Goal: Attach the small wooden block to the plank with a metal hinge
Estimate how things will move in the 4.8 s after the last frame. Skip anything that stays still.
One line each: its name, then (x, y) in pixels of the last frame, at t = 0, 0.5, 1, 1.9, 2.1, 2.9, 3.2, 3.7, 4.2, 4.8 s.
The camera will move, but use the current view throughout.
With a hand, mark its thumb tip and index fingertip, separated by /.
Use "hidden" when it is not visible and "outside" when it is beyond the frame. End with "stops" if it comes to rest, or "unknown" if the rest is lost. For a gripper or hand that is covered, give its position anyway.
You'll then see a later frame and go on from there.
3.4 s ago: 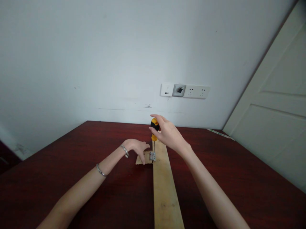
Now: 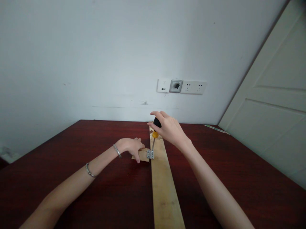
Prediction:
yellow and black screwdriver: (155, 134) (156, 132) (156, 132) (168, 134) (167, 141) (164, 149) stops
left hand: (140, 164)/(143, 152) (140, 164)/(143, 152) (140, 164)/(143, 152) (138, 166)/(143, 151) (138, 166)/(144, 151) (150, 151)/(150, 150) stops
right hand: (151, 124)/(151, 114) (153, 122)/(153, 113) (154, 123)/(153, 112) (165, 121)/(165, 112) (163, 129)/(160, 122) (158, 138)/(157, 134) stops

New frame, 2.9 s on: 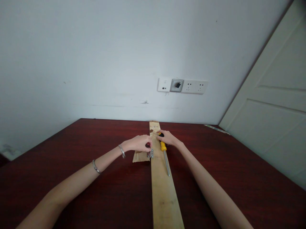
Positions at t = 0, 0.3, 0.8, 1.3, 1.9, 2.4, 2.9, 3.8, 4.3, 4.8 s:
small metal screw: hidden hidden hidden hidden hidden hidden (153, 153) (150, 140) (107, 143) (83, 144)
left hand: (150, 150)/(150, 149) (151, 151)/(151, 151) (152, 151)/(150, 151) (152, 151)/(151, 150) (151, 151)/(151, 151) (150, 151)/(151, 151) (152, 150)/(153, 149) (147, 141)/(147, 140) (98, 139)/(99, 139) (83, 144)/(83, 145)

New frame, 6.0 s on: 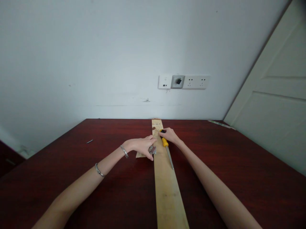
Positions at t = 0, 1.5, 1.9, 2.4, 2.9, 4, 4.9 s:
yellow and black screwdriver: (165, 144) (158, 130) (158, 130) (158, 130) (155, 132) stops
left hand: (152, 162)/(157, 142) (152, 159)/(155, 148) stops
right hand: (160, 133)/(161, 135) (155, 118)/(159, 116) (155, 119)/(157, 116) (154, 120)/(156, 116) (149, 123)/(155, 119) stops

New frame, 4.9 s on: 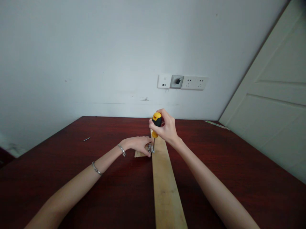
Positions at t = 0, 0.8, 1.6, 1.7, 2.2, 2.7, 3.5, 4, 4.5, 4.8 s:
right hand: (151, 122)/(155, 117) (151, 122)/(155, 118) (151, 122)/(154, 118) (151, 122)/(155, 118) (151, 122)/(154, 118) (151, 123)/(154, 119) (151, 125)/(150, 117) (151, 124)/(151, 115) (150, 126)/(149, 116) (153, 124)/(148, 112)

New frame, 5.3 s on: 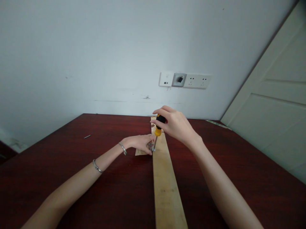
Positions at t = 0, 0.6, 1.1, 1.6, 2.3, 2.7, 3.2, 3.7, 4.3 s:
yellow and black screwdriver: (158, 131) (157, 131) (158, 129) (157, 129) (157, 129) (158, 129) (170, 133) (166, 141) (165, 143)
left hand: (151, 155)/(155, 144) (151, 156)/(155, 144) (151, 155)/(155, 144) (150, 155)/(154, 144) (151, 155)/(155, 143) (151, 155)/(154, 144) (152, 154)/(153, 144) (154, 150)/(152, 150) (153, 149)/(153, 150)
right hand: (155, 121)/(152, 115) (155, 123)/(152, 113) (155, 122)/(152, 113) (156, 122)/(151, 111) (155, 122)/(152, 111) (155, 121)/(152, 111) (163, 116)/(162, 112) (159, 128)/(157, 128) (158, 131)/(156, 131)

